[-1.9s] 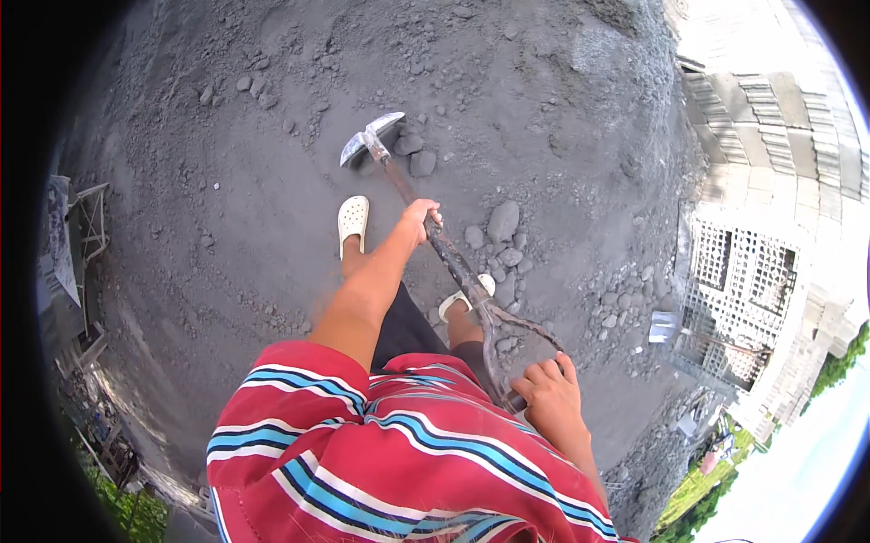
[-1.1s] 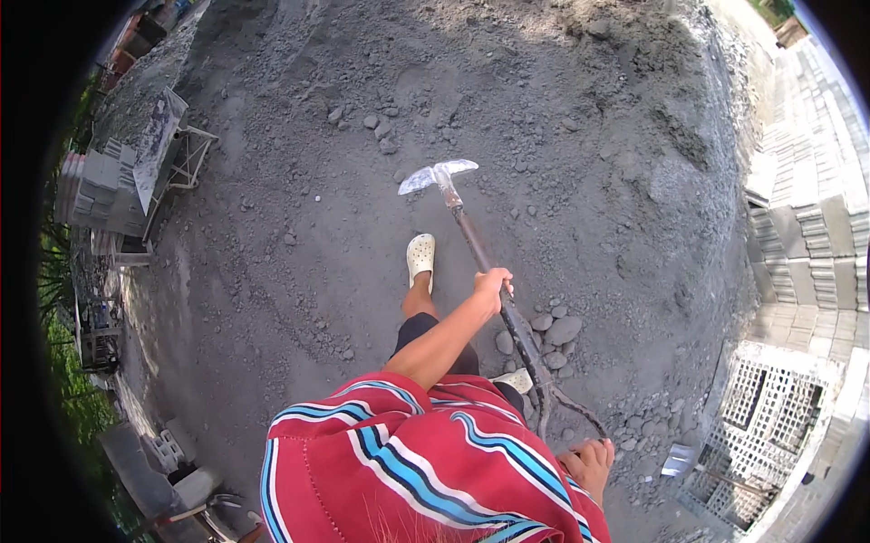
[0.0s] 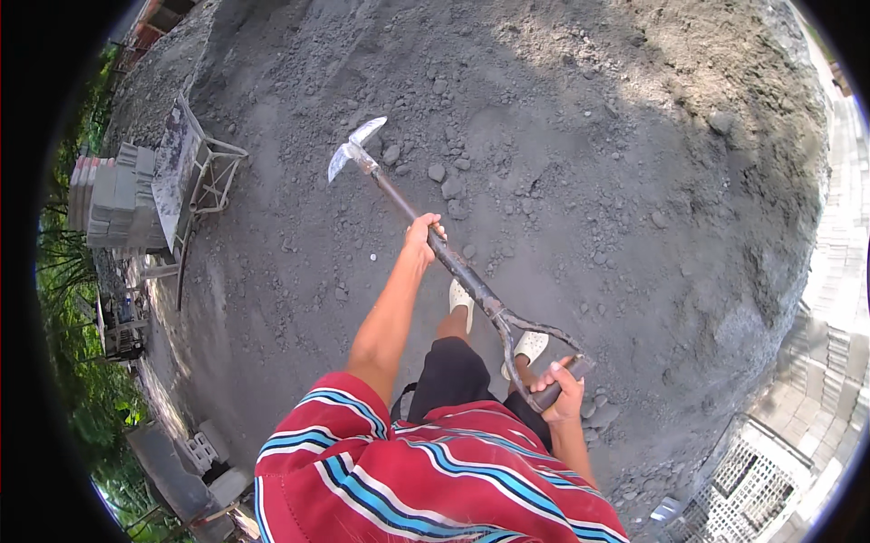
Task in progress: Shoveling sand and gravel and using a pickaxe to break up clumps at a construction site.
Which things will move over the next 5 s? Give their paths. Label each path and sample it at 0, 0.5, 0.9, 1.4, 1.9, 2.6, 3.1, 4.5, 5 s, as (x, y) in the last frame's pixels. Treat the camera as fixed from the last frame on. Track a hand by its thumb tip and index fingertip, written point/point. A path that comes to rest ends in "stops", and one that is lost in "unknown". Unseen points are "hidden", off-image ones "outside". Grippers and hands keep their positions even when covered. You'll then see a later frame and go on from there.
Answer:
metal shovel with D-handle: (419, 225) (438, 256) (414, 228) (439, 282) (430, 224) (522, 430) (550, 395) (443, 337) (455, 389)
left hand: (437, 217)/(434, 221) (467, 280)/(465, 284) (436, 240)/(434, 244) (470, 307)/(467, 309) (450, 231)/(447, 235) (516, 397)/(513, 399) (558, 383)/(551, 381) (452, 297)/(464, 306) (475, 423)/(478, 422)
right hand: (556, 367)/(560, 369) (548, 409)/(554, 414) (514, 371)/(521, 375) (533, 439)/(542, 438) (505, 360)/(508, 361) (600, 518)/(607, 515) (624, 511)/(627, 511) (491, 364)/(477, 344) (452, 332)/(415, 301)

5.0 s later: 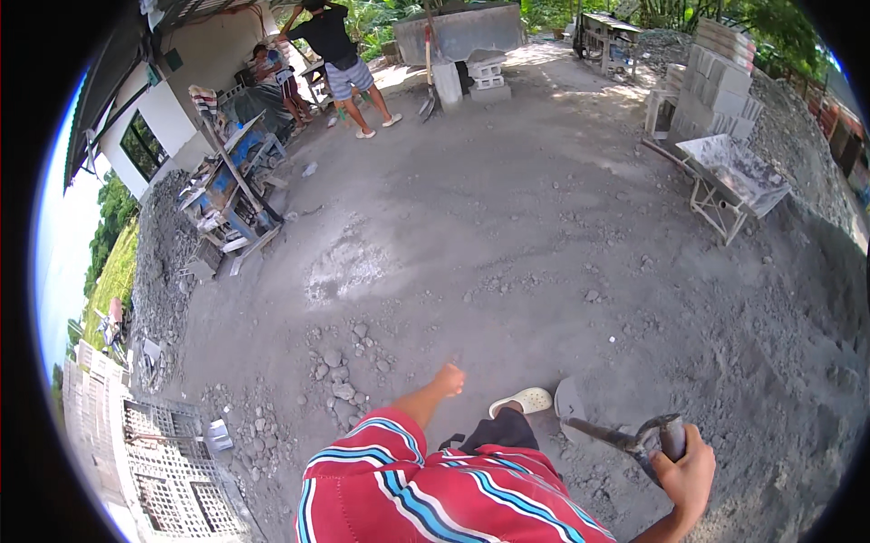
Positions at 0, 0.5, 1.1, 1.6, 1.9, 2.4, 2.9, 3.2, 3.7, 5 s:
metal shovel with D-handle: (609, 436) (601, 438) (607, 395) (619, 381) (625, 384) (623, 391) (616, 390) (612, 397) (607, 387) (632, 370)
left hand: (463, 378)/(462, 380) (372, 350)/(377, 350) (243, 214)/(246, 214) (281, 191)/(281, 194) (308, 217)/(307, 220) (357, 296)/(353, 287) (340, 134)/(327, 131) (330, 112)/(331, 117) (349, 87)/(352, 89) (482, 370)/(480, 373)
right hand: (662, 456)/(683, 439) (674, 446)/(691, 426) (698, 360)/(715, 352) (738, 326)/(735, 348) (743, 327)/(742, 352) (742, 329)/(743, 348) (734, 322)/(737, 344) (728, 357)/(721, 385) (719, 347)/(711, 377) (755, 327)/(753, 357)

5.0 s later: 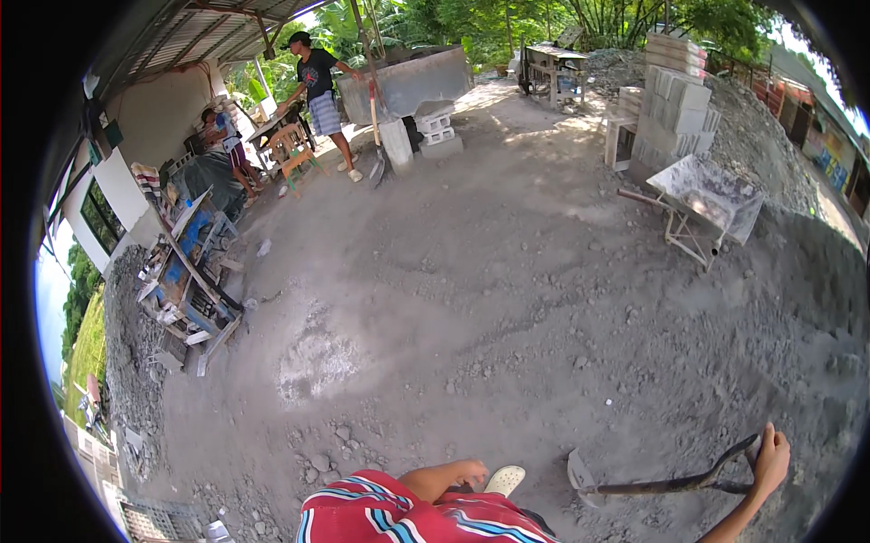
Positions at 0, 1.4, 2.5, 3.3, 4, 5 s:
metal shovel with D-handle: (652, 486) (645, 502) (649, 497) (700, 535) outside (560, 507)
left hand: (486, 480)/(483, 481) (491, 470)/(490, 471) (489, 461)/(488, 464) (596, 488)/(593, 488) outside (509, 522)/(507, 519)
right hand: (773, 424)/(769, 447) (769, 454)/(763, 473) (780, 447)/(774, 468) (792, 519)/(780, 531) outside outside

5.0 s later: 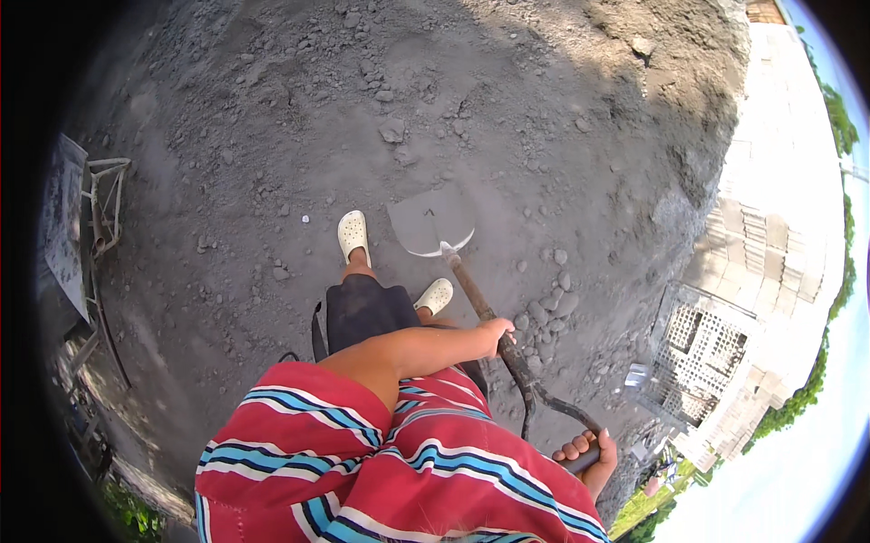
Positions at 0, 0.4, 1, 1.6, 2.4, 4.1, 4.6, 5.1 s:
metal shovel with D-handle: (489, 319) (490, 362) (472, 270) (453, 240) (467, 216) (468, 184) (484, 157) (502, 183)
left hand: (512, 329)/(510, 330) (498, 375)/(496, 375) (467, 267)/(465, 270) (456, 253)/(453, 257) (476, 240)/(474, 242) (463, 168)/(459, 175) (467, 140)/(463, 141) (492, 167)/(489, 171)
right hand: (609, 433)/(594, 439) (565, 462)/(560, 459) (535, 368)/(531, 362) (518, 359)/(514, 353) (514, 304)/(515, 306) (552, 293)/(550, 294) (580, 254)/(578, 255) (664, 267)/(660, 268)

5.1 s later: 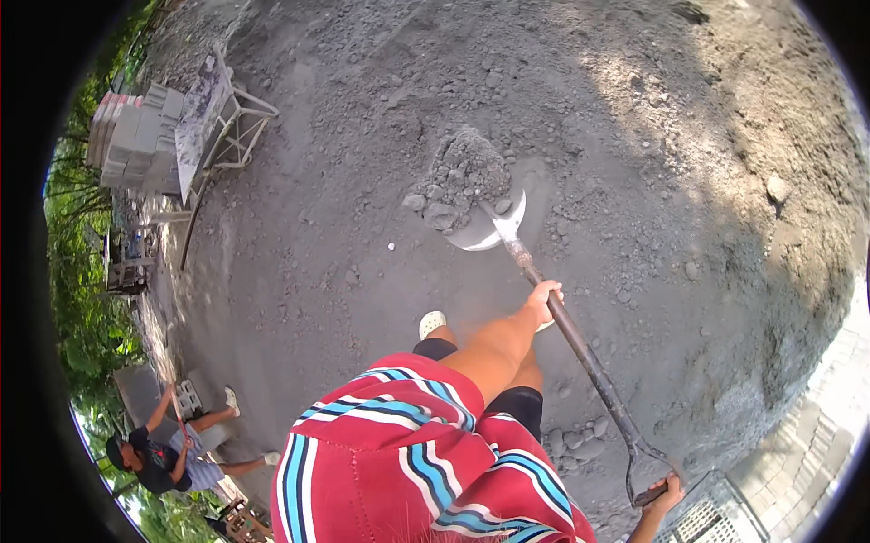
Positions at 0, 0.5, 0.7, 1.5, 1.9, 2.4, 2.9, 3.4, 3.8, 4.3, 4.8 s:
metal shovel with D-handle: (555, 307) (340, 376) (287, 395) (540, 254) (620, 376) (657, 248) (620, 222) (506, 341) (287, 406) (499, 325) (621, 281)
left hand: (559, 285)/(555, 288) (337, 356)/(338, 360) (290, 375)/(289, 380) (523, 201)/(515, 207) (633, 380)/(625, 379) (657, 235)/(653, 235) (610, 192)/(605, 192) (499, 309)/(495, 315) (287, 373)/(287, 379) (487, 267)/(483, 274) (621, 250)/(614, 253)
right hand: (673, 476)/(669, 474) (530, 399)/(532, 400) (375, 396)/(392, 387) (650, 465)/(621, 461) outside (693, 429)/(677, 425) (671, 412)/(655, 412) (708, 442)/(692, 453) (409, 405)/(433, 405) (680, 511)/(683, 502) (649, 514)/(629, 506)

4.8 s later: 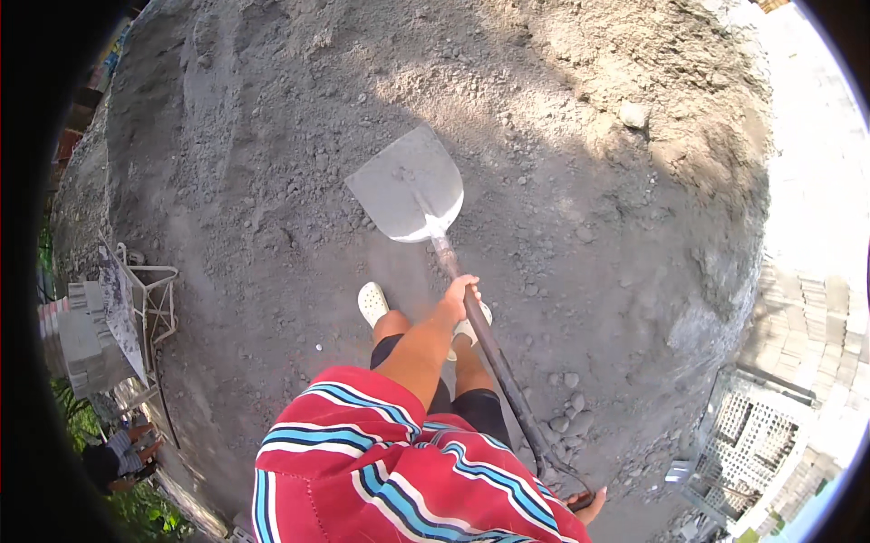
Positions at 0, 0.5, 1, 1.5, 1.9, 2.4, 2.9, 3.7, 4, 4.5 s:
metal shovel with D-handle: (478, 320) (524, 333) (430, 242) (408, 305) (350, 443) (303, 485) (381, 341) (503, 301) (439, 169) (461, 227)
left hand: (475, 283)/(469, 289) (524, 310)/(519, 315) (422, 213)/(419, 216) (402, 272)/(400, 280) (337, 420)/(339, 424) (309, 460)/(310, 463) (364, 269)/(360, 278) (514, 288)/(508, 291) (447, 164)/(444, 167) (464, 213)/(463, 217)
right hand: (613, 493)/(593, 491) (614, 453)/(594, 459) (574, 355)/(558, 367) (646, 400)/(630, 414) (520, 400)/(525, 413) (292, 484)/(304, 470) (607, 493)/(598, 476) (581, 448)/(554, 447) (519, 341)/(490, 341) (582, 426)/(556, 426)

